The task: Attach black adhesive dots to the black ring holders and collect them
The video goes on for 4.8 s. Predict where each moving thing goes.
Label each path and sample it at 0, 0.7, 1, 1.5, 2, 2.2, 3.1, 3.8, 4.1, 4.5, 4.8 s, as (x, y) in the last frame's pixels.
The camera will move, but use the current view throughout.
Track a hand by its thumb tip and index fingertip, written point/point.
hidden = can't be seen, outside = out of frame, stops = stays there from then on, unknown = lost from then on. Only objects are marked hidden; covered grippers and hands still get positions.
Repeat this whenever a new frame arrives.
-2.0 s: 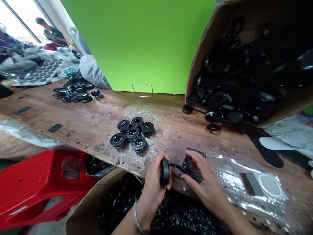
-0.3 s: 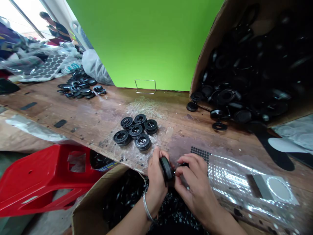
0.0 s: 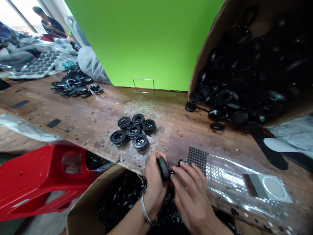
black folding ring holder: (166, 169) (174, 168) (175, 168) (173, 167) (168, 169) (166, 167) (164, 174) (159, 166) (157, 165) (157, 167) (153, 170)
left hand: (157, 150)/(164, 162) (163, 146)/(170, 160) (165, 146)/(171, 161) (160, 148)/(167, 160) unknown
right hand: (181, 189)/(170, 179) (210, 152)/(209, 155) (211, 151)/(210, 155) (205, 163)/(204, 163) (188, 177)/(179, 166) (187, 181)/(179, 166) (182, 192)/(168, 184) (164, 166)/(165, 166) (162, 165)/(157, 156) (158, 157)/(154, 145) (159, 147)/(153, 131)

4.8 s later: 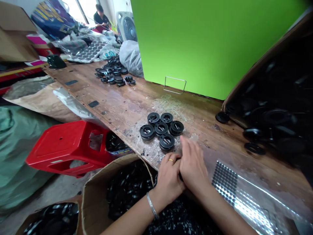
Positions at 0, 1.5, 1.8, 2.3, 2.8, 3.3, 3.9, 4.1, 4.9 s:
black folding ring holder: (180, 174) (155, 144) stops
black folding ring holder: (253, 140) (234, 144) (209, 182) (213, 196) (208, 198) (205, 193) (209, 207) (212, 211) (215, 214)
left hand: (189, 178)/(189, 163) (193, 161)/(194, 159) (214, 165)/(219, 174) (219, 176)/(222, 185) (209, 165)/(216, 186) (211, 167)/(215, 185) (218, 186)/(222, 195) (227, 193)/(223, 202) (226, 200)/(226, 207)
right hand: (189, 151)/(186, 134) (265, 161)/(252, 157) (256, 193)/(246, 185) (242, 173)/(237, 175) (239, 181)/(239, 184) (221, 195)/(221, 198) (231, 192)/(230, 200) (230, 195)/(231, 204) (230, 197)/(229, 202)

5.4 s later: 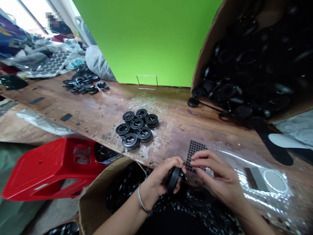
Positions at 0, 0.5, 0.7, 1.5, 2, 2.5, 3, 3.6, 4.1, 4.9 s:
black folding ring holder: (180, 183) (180, 184) (179, 179) (179, 170) (178, 169) (183, 171) (182, 170) (181, 171) (184, 170) (177, 160)
left hand: (182, 166)/(183, 169) (183, 166)/(185, 172) (178, 152)/(185, 162) (176, 149)/(180, 159) (175, 150)/(179, 159) (178, 151)/(183, 161) (178, 152)/(182, 161) (176, 153)/(180, 161) (178, 151)/(184, 160) (165, 147)/(172, 154)
right hand: (197, 170)/(191, 168) (188, 162)/(187, 166) (197, 157)/(195, 161) (189, 162)/(184, 163) (187, 172)/(181, 169) (190, 165)/(189, 169) (190, 163)/(185, 164) (189, 172)/(182, 166) (213, 150)/(211, 150) (198, 162)/(197, 164)

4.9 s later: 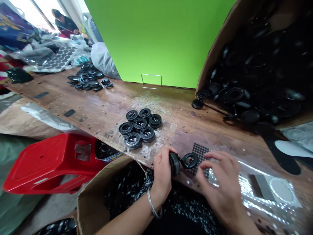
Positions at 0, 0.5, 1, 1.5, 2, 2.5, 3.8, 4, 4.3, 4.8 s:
black folding ring holder: (181, 163) (180, 164) (190, 169) (183, 168) (175, 162) (174, 162) (176, 160) (175, 160) (177, 163) (175, 163)
sheet of black adhesive dots: (201, 156) (201, 156) (201, 156) (201, 156) (200, 160) (190, 157) stops
left hand: (169, 149)/(176, 156) (169, 150)/(176, 157) (179, 148)/(186, 151) (168, 143)/(184, 159) (168, 142)/(169, 156) (163, 144)/(166, 156) (167, 142)/(170, 152) (166, 143)/(169, 152) (167, 145)/(173, 155) (166, 146)/(169, 154)
right hand: (203, 166)/(202, 168) (188, 172)/(183, 167) (199, 172)/(201, 161) (215, 153)/(212, 155) (213, 155)/(213, 158) (196, 167)/(196, 171) (203, 156)/(202, 158) (205, 155)/(204, 157) (194, 159)/(192, 160) (188, 171)/(180, 158)

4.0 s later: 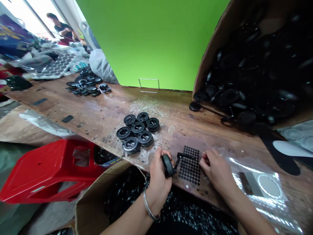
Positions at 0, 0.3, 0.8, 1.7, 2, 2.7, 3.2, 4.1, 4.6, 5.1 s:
black folding ring holder: (174, 164) (176, 168) (173, 167) (156, 146) (154, 146) (156, 147) (157, 153) (162, 136) stops
sheet of black adhesive dots: (190, 165) (190, 165) (190, 165) (190, 165) (190, 165) (190, 165) (190, 165) (190, 165) (198, 160) (200, 157)
grey card with white circle: (263, 185) (263, 185) (263, 185) (263, 185) (263, 185) (263, 185) (263, 185) (263, 185) (274, 184) (290, 197)
left hand: (164, 147)/(167, 156) (165, 149)/(171, 159) (164, 150)/(168, 158) (152, 157)/(156, 158) (151, 155)/(152, 155) (160, 155)/(156, 150) (159, 154)/(156, 149) (162, 152)/(158, 149) (195, 162)/(200, 150) (191, 157)/(195, 144)
right hand: (204, 158)/(204, 160) (192, 163)/(191, 164) (187, 176)/(179, 162) (159, 145)/(163, 148) (157, 144)/(156, 136) (162, 128)/(159, 127) (162, 131)/(159, 127) (238, 167)/(236, 159) (267, 180)/(285, 174) (253, 146)/(254, 140)

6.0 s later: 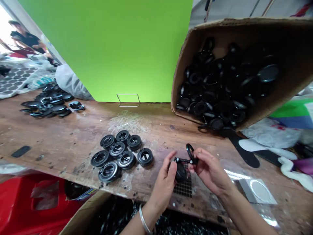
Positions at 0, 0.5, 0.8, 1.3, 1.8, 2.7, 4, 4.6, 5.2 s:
black folding ring holder: (184, 166) (165, 184) (167, 186) (172, 196) (177, 200) (177, 205) (174, 194) (171, 184) (173, 186)
left hand: (174, 162)/(176, 153) (154, 162)/(169, 175) (160, 165)/(169, 177) (168, 170)/(176, 185) (170, 172)/(181, 188) (173, 175)/(184, 194) (164, 170)/(173, 184) (160, 165)/(167, 176) (162, 168)/(169, 178)
right hand: (196, 152)/(196, 157) (194, 172)/(190, 174) (193, 172)/(191, 174) (183, 186)/(183, 192) (186, 192)/(184, 198) (189, 202)/(182, 200) (197, 176)/(195, 176) (196, 177)/(196, 181) (185, 193)/(180, 191)

